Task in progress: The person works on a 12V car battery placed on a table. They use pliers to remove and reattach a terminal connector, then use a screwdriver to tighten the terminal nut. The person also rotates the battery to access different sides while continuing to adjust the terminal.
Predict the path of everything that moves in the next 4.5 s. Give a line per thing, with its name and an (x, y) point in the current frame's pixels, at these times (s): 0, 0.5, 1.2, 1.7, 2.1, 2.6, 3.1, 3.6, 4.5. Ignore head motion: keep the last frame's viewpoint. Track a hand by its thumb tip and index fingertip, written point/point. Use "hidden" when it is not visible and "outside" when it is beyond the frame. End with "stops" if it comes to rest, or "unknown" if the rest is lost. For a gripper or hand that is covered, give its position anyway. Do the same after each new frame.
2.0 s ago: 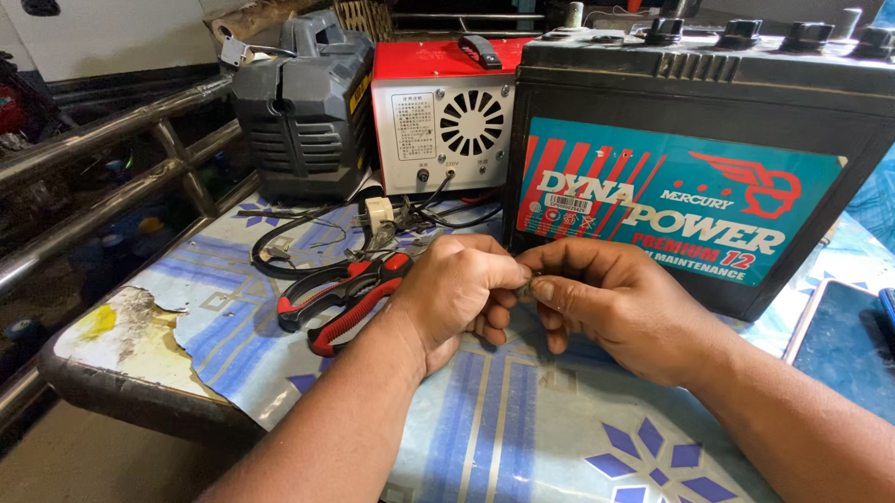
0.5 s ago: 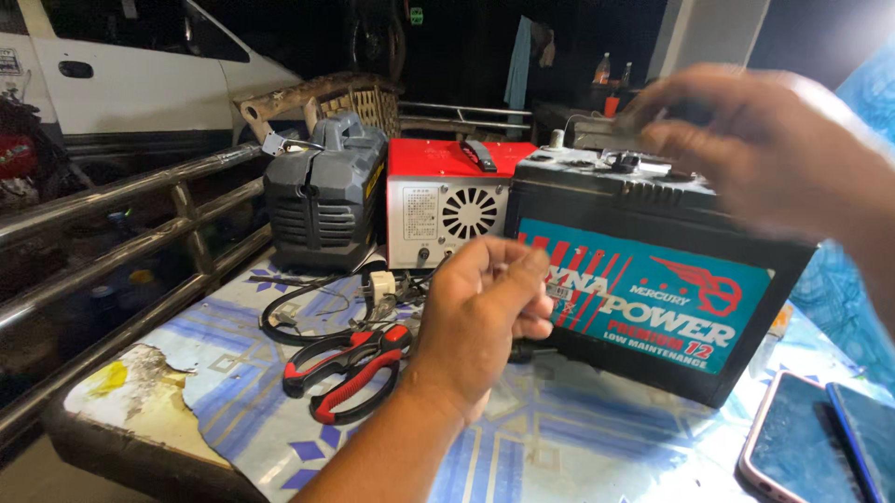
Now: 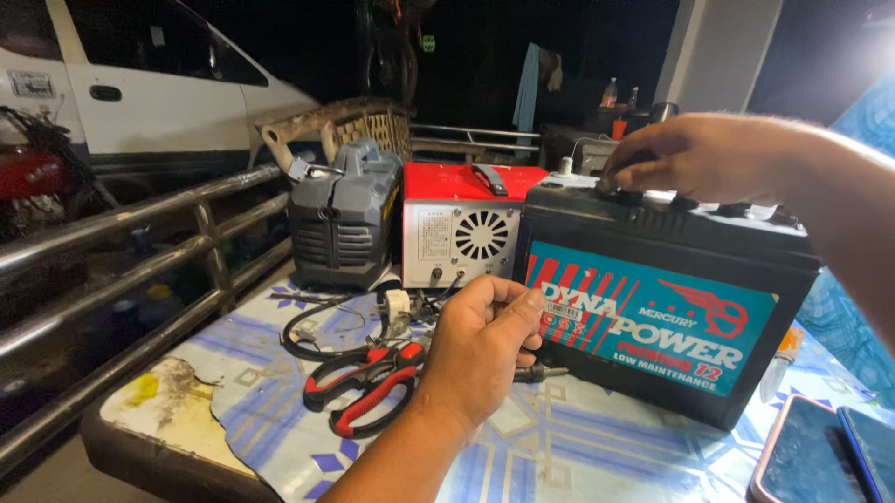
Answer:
red and black pliers: (372, 383) (372, 383) (372, 383) (372, 383) (372, 383) (340, 378) (396, 366) (397, 367) (498, 193)
dark cylindrical terminal piece with thin wire: (610, 179) (597, 165) (582, 165) (580, 148) (591, 150) (596, 155) (597, 159) (596, 168) (595, 168)
left hand: (536, 294)/(537, 307) (510, 287)/(515, 299) (508, 293)/(510, 306) (503, 303)/(500, 310) (510, 311)/(501, 306) (442, 348)/(428, 322) (389, 394)/(376, 369) (379, 386)/(380, 372) (491, 200)/(489, 173)
right hand: (617, 183)/(618, 170) (591, 178)/(591, 170) (582, 182)/(586, 177) (579, 178)/(583, 163) (573, 160)/(594, 168) (577, 168)/(572, 165) (578, 182)/(601, 165) (592, 194)/(619, 176) (592, 192)/(604, 193)

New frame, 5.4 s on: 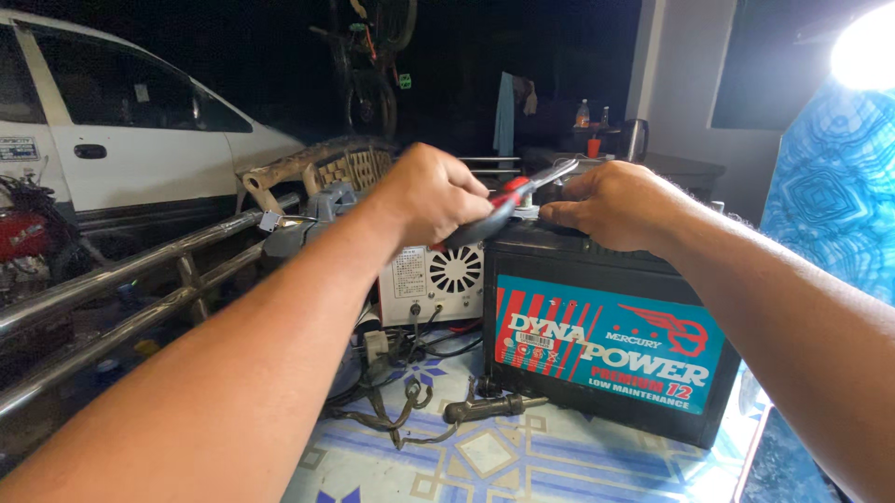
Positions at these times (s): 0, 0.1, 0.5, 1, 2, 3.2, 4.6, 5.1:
red and black pliers: (503, 204) (498, 192) (510, 205) (496, 126) (478, 211) (513, 191) (503, 196) (454, 299)
left hand: (486, 212)/(485, 202) (484, 196)/(487, 192) (497, 211)/(493, 199) (479, 145)/(481, 141) (470, 207)/(474, 220) (500, 202)/(494, 203) (487, 169)/(485, 176) (457, 314)/(448, 315)
right hand: (538, 214)/(560, 213) (538, 214)/(561, 217) (541, 215)/(552, 207) (539, 212)/(563, 207) (565, 204)/(559, 187) (549, 220)/(560, 204) (554, 218)/(559, 201) (585, 230)/(596, 214)

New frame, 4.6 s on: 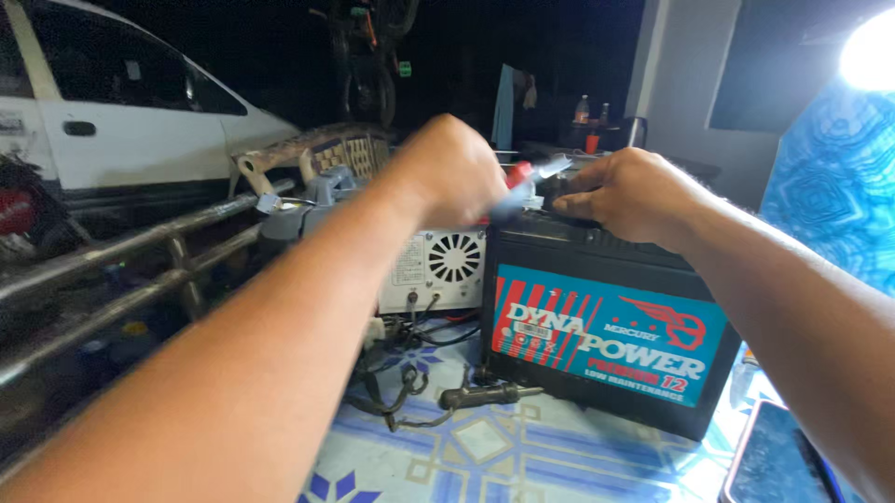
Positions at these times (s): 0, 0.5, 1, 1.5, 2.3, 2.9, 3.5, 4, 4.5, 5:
red and black pliers: (517, 184) (460, 288) (429, 361) (410, 365) (389, 364) stops
small black battery cap: (482, 376) (482, 376) hidden hidden hidden (495, 347) (497, 375) (508, 382) (508, 382) (499, 370)
thin bent metal strip: (425, 423) (425, 423) (425, 423) hidden hidden (470, 337) (457, 327) (477, 358) (481, 360) (485, 362)
left hand: (501, 157)/(499, 164) (464, 303)/(454, 304) (408, 373)/(400, 358) (446, 397)/(444, 373) (432, 377)/(432, 370) (440, 340)/(451, 333) (457, 346)/(466, 337) (459, 351)/(461, 357) (489, 373)/(498, 355) (475, 362)/(472, 362)
right hand: (565, 210)/(571, 194) (597, 222)/(608, 207) (561, 272)/(559, 250) (488, 370)/(487, 355) (484, 372)/(492, 362) (508, 337)/(491, 328) (506, 358)/(493, 358) (503, 364)/(500, 370) (497, 376)/(500, 382) (510, 362)/(501, 364)

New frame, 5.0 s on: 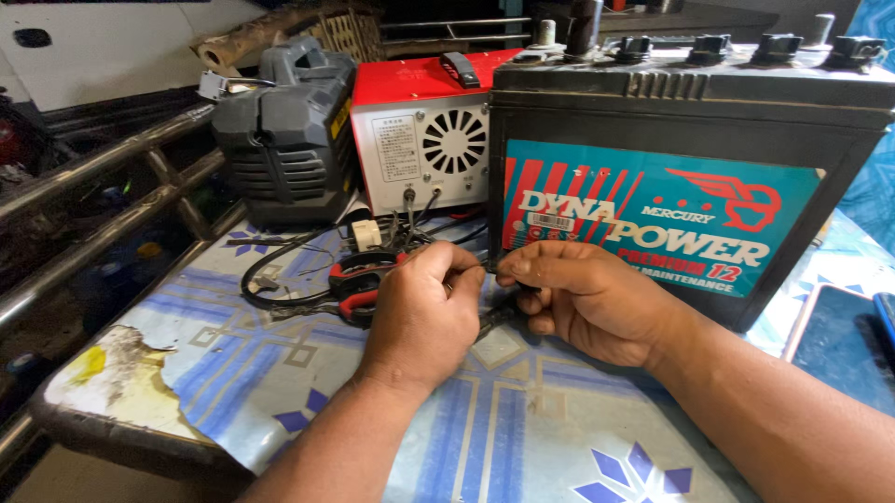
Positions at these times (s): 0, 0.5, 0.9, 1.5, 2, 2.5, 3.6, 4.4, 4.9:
small black battery cap: (509, 277) (506, 269) (513, 270) (511, 255) (502, 257) (505, 271) (504, 270) (509, 253) (498, 253)
thin bent metal strip: (482, 268) (488, 272) (495, 271) (486, 258) (485, 252) hidden hidden (480, 249) (486, 252)
left hand: (479, 269)/(475, 269) (490, 278)/(479, 282) (494, 280)/(483, 286) (497, 263)/(482, 245) (483, 262)/(478, 268) (493, 276)/(487, 274) (488, 270)/(478, 276) (475, 257)/(469, 259) (485, 262)/(476, 269)
right hand: (522, 265)/(511, 270) (515, 256)/(512, 267) (523, 251)/(522, 258) (526, 236)/(522, 248) (520, 246)/(507, 257) (512, 253)/(505, 265) (509, 253)/(510, 268) (525, 245)/(506, 244) (516, 245)/(496, 244)

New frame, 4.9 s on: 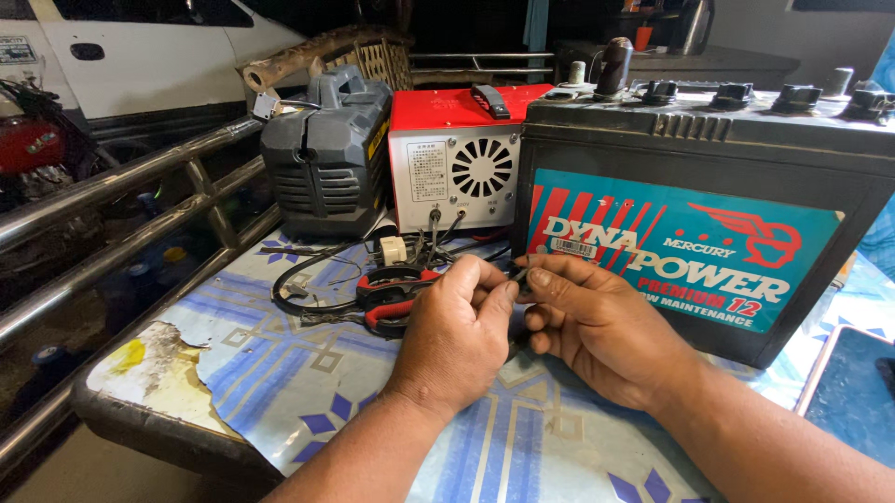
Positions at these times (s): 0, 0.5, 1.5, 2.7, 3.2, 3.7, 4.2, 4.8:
small black battery cap: (524, 278) (523, 283) (518, 283) (517, 282) (531, 293) (551, 272) (526, 294) (525, 302)
thin bent metal strip: (515, 277) (513, 279) (512, 285) hidden (522, 293) (515, 282) (468, 256) (505, 258)
left hand: (512, 286)/(503, 292) (510, 287)/(502, 296) (517, 295)/(508, 306) (516, 293)/(509, 310) (521, 304)/(512, 309) (500, 290)/(493, 295) (464, 239)/(474, 241) (506, 251)/(508, 256)
right hand: (542, 271)/(522, 270) (539, 279)/(524, 270) (543, 277)/(521, 275) (539, 277)/(520, 281) (546, 268)/(526, 271) (570, 259)/(554, 254) (539, 282)/(525, 278) (524, 295)/(524, 310)

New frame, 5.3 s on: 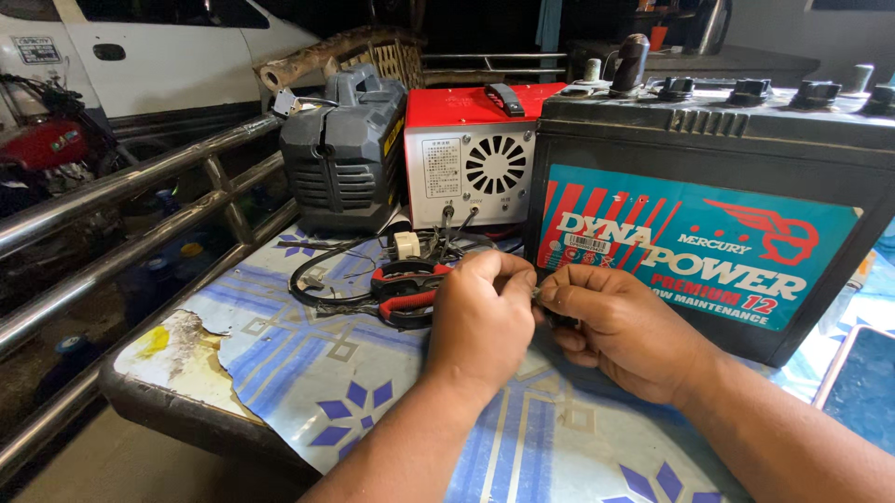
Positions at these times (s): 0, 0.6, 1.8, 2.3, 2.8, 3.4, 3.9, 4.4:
small black battery cap: (545, 302) (568, 307) (547, 294) (545, 290) (544, 289) (546, 292) (549, 278) (547, 270)
left hand: (529, 272)/(528, 272) (534, 298)/(545, 285) (527, 287)/(523, 292) (528, 283)/(524, 289) (530, 284)/(520, 291) (530, 291)/(527, 286) (531, 279)/(524, 286) (533, 281)/(530, 290)
right hand: (547, 291)/(546, 304) (563, 284)/(554, 292) (546, 283)/(546, 298) (552, 280)/(550, 284) (547, 278)/(543, 290) (553, 281)/(546, 284) (560, 278)/(540, 272) (556, 269)/(543, 261)

